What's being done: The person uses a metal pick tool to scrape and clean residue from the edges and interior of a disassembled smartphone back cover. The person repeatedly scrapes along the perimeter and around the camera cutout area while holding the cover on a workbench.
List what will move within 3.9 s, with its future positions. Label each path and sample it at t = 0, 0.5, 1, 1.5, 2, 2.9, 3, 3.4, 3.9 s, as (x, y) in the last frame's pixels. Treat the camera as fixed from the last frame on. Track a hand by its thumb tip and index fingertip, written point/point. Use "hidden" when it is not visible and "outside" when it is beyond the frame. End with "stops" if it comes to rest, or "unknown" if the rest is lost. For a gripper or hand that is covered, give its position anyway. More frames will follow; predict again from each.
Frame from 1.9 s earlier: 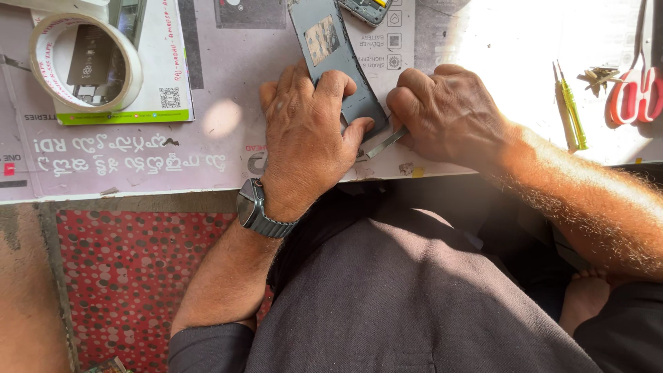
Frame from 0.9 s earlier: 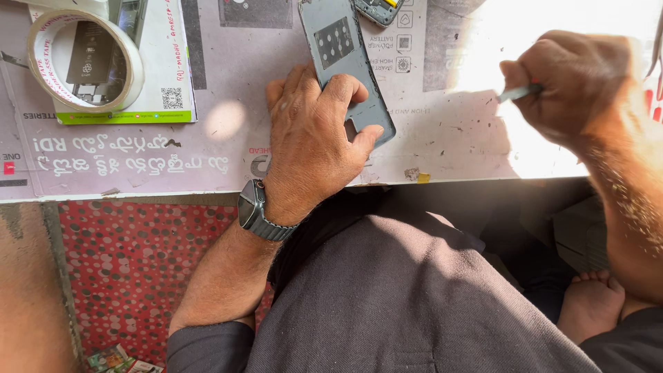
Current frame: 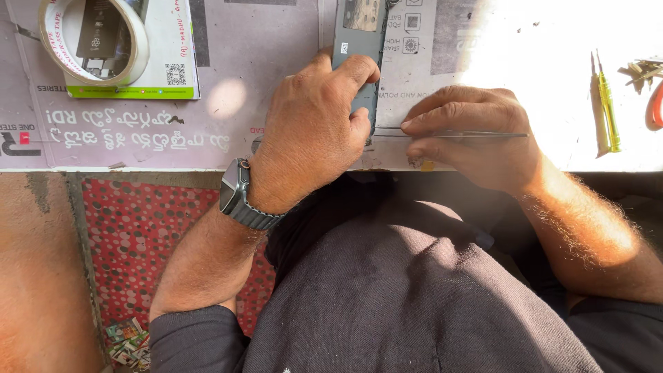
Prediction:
metal tweezers (pick tool): (451, 134) (448, 144) (451, 141) (452, 138) (453, 141) (460, 142) (470, 120) (477, 134) (451, 129)
left hand: (357, 110)/(367, 78) (363, 119)/(362, 71) (366, 123)/(363, 72) (369, 122)/(362, 72) (369, 123)/(362, 73) (366, 121)/(367, 73) (365, 121)/(365, 74) (362, 120)/(363, 76) (368, 130)/(364, 86)
right hand: (410, 155)/(409, 128) (405, 149)/(419, 139) (406, 138)/(420, 136) (407, 133)/(423, 130) (408, 137)/(423, 132) (417, 87)/(421, 106) (421, 89)/(435, 99) (426, 131)/(444, 125) (407, 130)/(422, 121)

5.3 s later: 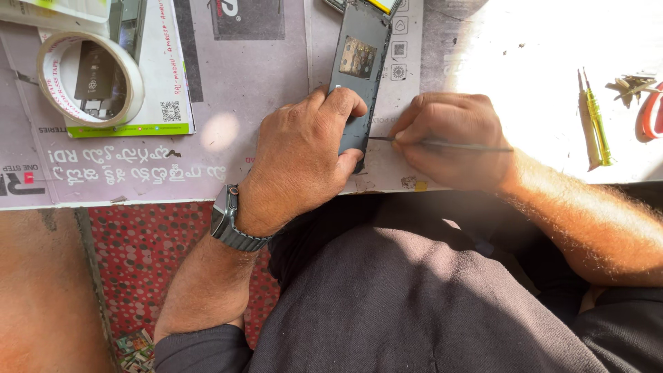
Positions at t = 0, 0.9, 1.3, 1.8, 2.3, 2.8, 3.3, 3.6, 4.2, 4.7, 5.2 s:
metal tweezers (pick tool): (441, 144) (445, 129) (445, 132) (445, 132) (447, 132) (450, 125) (449, 136) (443, 139) (447, 123) (452, 111) (425, 96)
right hand: (398, 140)/(414, 137) (398, 127)/(415, 127) (400, 125)/(417, 130) (400, 123)/(416, 125) (402, 130)/(418, 128) (404, 119)/(423, 118) (402, 136)/(418, 135) (403, 132)/(418, 133) (403, 115)/(419, 119) (408, 109)/(424, 106) (412, 101)/(397, 96)

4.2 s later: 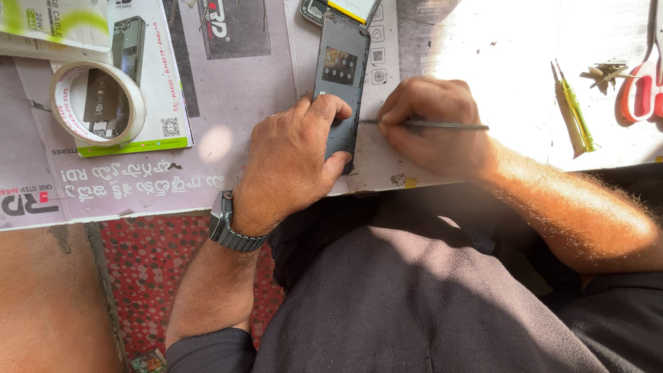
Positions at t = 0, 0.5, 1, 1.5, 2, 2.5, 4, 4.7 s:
metal tweezers (pick tool): (424, 123) (428, 112) (400, 100) (362, 115) (395, 123) (585, 57) (438, 122) (376, 138)
left hand: (349, 158)/(343, 111) (347, 158)/(341, 112) (345, 159)/(334, 117) (346, 159)/(327, 118) (344, 158)/(330, 115) (341, 154)/(335, 110) stops
right hand: (383, 119)/(398, 121) (388, 114)/(401, 110) (389, 105)/(375, 102) (360, 111)/(366, 107) (399, 126)/(403, 122) (549, 49)/(557, 63) (408, 128)/(420, 119) (364, 140)/(358, 126)

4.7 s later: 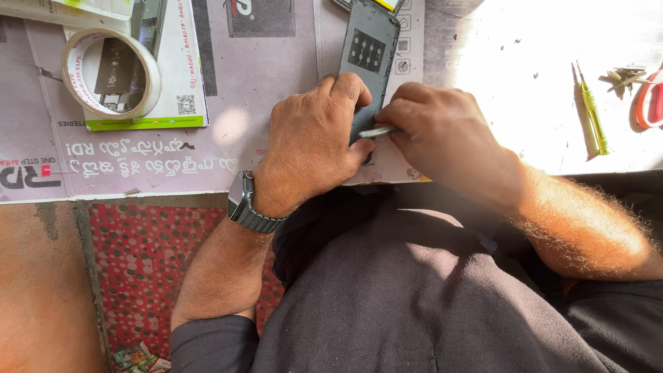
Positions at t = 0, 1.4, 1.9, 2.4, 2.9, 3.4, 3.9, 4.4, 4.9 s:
gray smartphone back cover: (360, 79) (361, 84) (362, 84) (361, 85) (360, 90) (360, 86) (357, 99) stops
metal tweezers (pick tool): (394, 128) (452, 103) (459, 88) (461, 89) (477, 80) (457, 100) (461, 99) (454, 113) (458, 115)
left hand: (371, 145)/(359, 100) (376, 143)/(362, 97) (374, 144)/(363, 99) (373, 147)/(361, 99) (367, 151)/(356, 118) (376, 125)/(356, 110) (361, 120)/(373, 84) (369, 128)/(369, 89) (368, 130)/(370, 89)
right hand: (382, 130)/(377, 116) (416, 117)/(421, 95) (423, 93)/(431, 87) (424, 92)/(432, 89) (435, 83)/(446, 77) (421, 101)/(430, 98) (422, 98)/(433, 88) (414, 105)/(431, 104) (413, 107)/(430, 108)

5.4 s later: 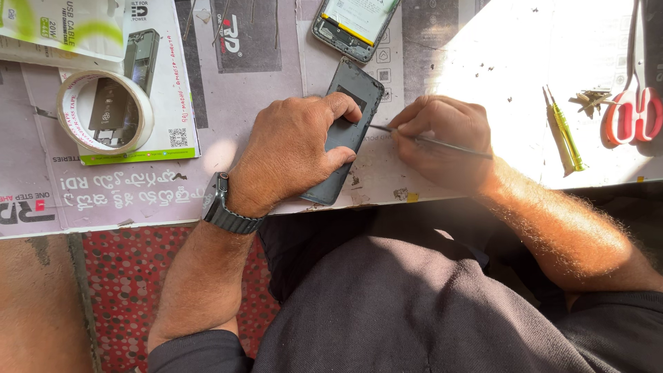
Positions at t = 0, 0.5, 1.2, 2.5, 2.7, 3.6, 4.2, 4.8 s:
right hand: (393, 131)/(411, 132) (394, 137)/(411, 134) (399, 131)/(414, 132) (403, 118)/(416, 119) (398, 127)/(415, 129) (403, 115)/(417, 116) (402, 119)/(416, 122) (402, 123)/(415, 124)

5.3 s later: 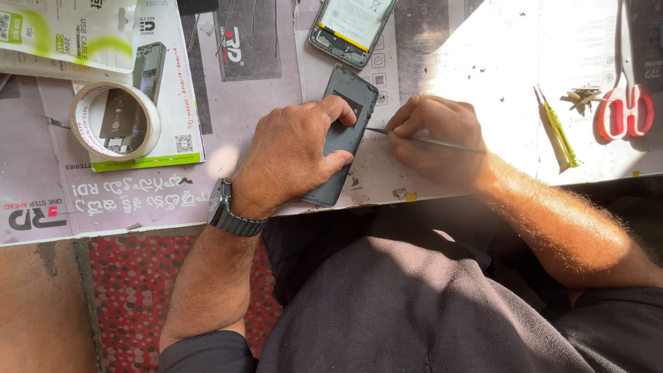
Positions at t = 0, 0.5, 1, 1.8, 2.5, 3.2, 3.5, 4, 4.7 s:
metal tweezers (pick tool): (426, 140) (429, 128) (440, 122) (382, 131) (578, 55) (426, 141) (428, 144) (435, 132) (438, 131)
right hand: (395, 128)/(409, 128) (397, 120)/(410, 120) (405, 114)/(418, 113) (380, 119)/(371, 108) (528, 57)/(539, 68) (396, 143)/(400, 134) (400, 139)/(411, 138) (408, 124)/(418, 126) (405, 123)/(416, 125)

